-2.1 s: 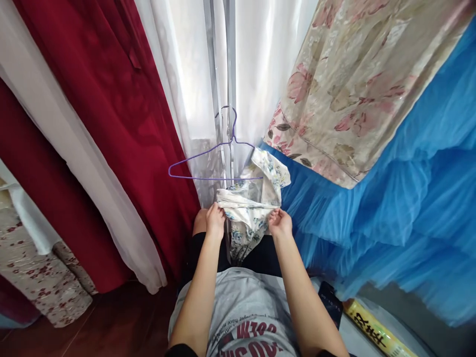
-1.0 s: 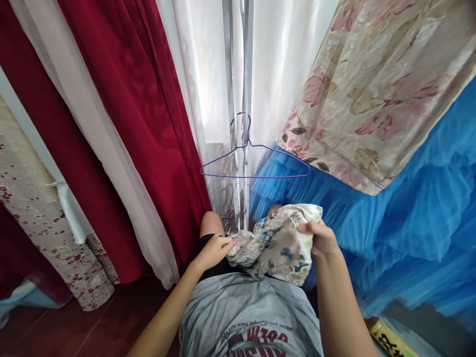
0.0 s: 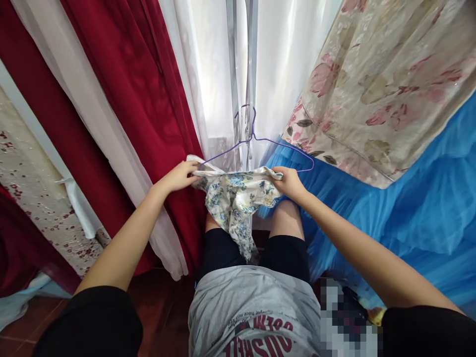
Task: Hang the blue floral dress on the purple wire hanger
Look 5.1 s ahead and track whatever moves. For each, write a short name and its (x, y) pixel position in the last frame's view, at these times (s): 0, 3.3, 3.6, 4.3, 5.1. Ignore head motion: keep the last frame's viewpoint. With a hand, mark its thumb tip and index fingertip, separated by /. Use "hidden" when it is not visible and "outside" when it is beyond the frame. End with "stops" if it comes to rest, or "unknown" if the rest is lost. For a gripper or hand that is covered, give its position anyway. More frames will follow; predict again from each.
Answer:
right hand: (269, 176)/(271, 181) (281, 238)/(271, 236) (248, 218)/(251, 224) (248, 223)/(252, 231) (245, 157)/(247, 164)

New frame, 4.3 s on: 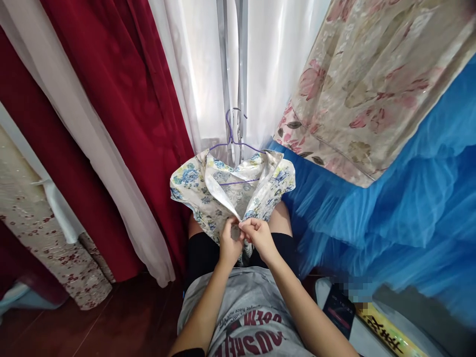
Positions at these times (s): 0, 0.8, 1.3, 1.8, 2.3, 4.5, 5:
blue floral dress: (232, 203) (232, 200) (237, 207) (229, 195) (243, 201) (261, 205) (231, 205)
left hand: (239, 231)/(238, 224) (235, 221)/(235, 215) (234, 160)/(237, 161) (188, 141)/(193, 142) unknown
right hand: (239, 224)/(242, 231) (234, 158)/(236, 165) (235, 166)/(242, 175) (236, 189)/(241, 198) (258, 191)/(259, 198) unknown

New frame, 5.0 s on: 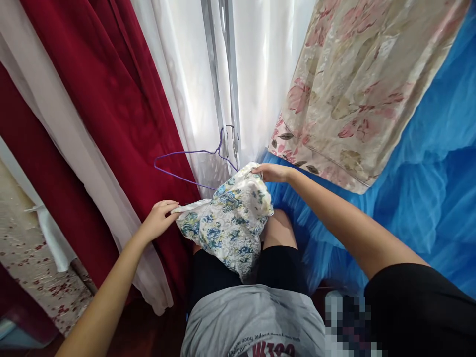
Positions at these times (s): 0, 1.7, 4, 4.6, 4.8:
blue floral dress: (231, 220) (235, 209) (235, 207) (242, 219) (235, 215)
purple wire hanger: (212, 164) (212, 164) (237, 149) (241, 160) (241, 160)
left hand: (184, 213)/(186, 210) (192, 172)/(192, 182) unknown

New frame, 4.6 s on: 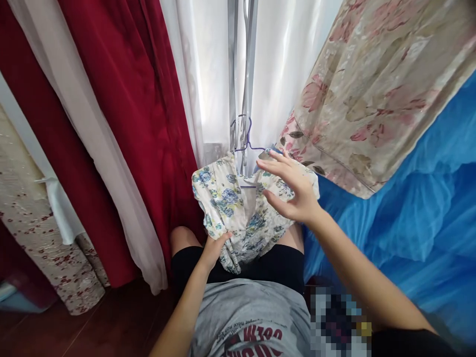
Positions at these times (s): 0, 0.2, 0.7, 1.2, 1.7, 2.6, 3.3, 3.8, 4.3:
blue floral dress: (244, 210) (237, 206) (237, 207) (236, 205) (234, 204) (249, 199) (249, 205) (242, 205) (256, 205)
left hand: (233, 232)/(227, 218) (232, 239)/(224, 224) (225, 236)/(218, 226) (219, 234)/(215, 224) (223, 238)/(218, 226) (250, 233)/(248, 232) (247, 194)/(248, 188) (222, 141)/(223, 148) (218, 198)/(219, 205)
right hand: (266, 193)/(258, 169) (264, 209)/(265, 211) (253, 225)/(253, 236) (245, 228)/(245, 233) (243, 225)/(244, 231) (249, 227)/(253, 236) (256, 161)/(257, 167) (252, 185)/(256, 193) (276, 203)/(276, 207)

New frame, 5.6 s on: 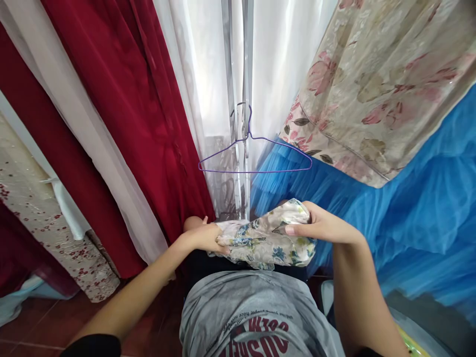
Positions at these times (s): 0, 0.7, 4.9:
blue floral dress: (266, 238) (237, 206) (237, 200)
right hand: (287, 230)/(281, 227) (264, 178)/(263, 183) (237, 225)/(238, 233)

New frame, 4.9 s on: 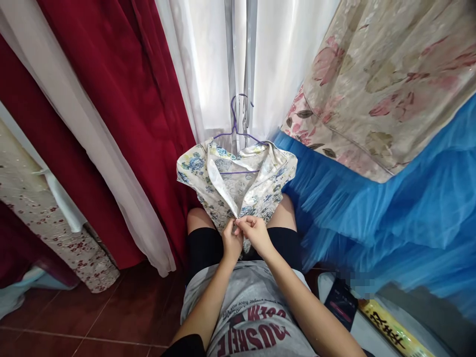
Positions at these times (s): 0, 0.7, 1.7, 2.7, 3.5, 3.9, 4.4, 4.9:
blue floral dress: (237, 193) (235, 195) (247, 191) (292, 219) (243, 195) stops
right hand: (236, 219)/(237, 226) (239, 158)/(238, 166) (248, 195)/(250, 201) (303, 189)/(304, 187) (273, 146)/(271, 143) (270, 147)/(269, 146) (269, 148)/(265, 148) (281, 143)/(271, 153)

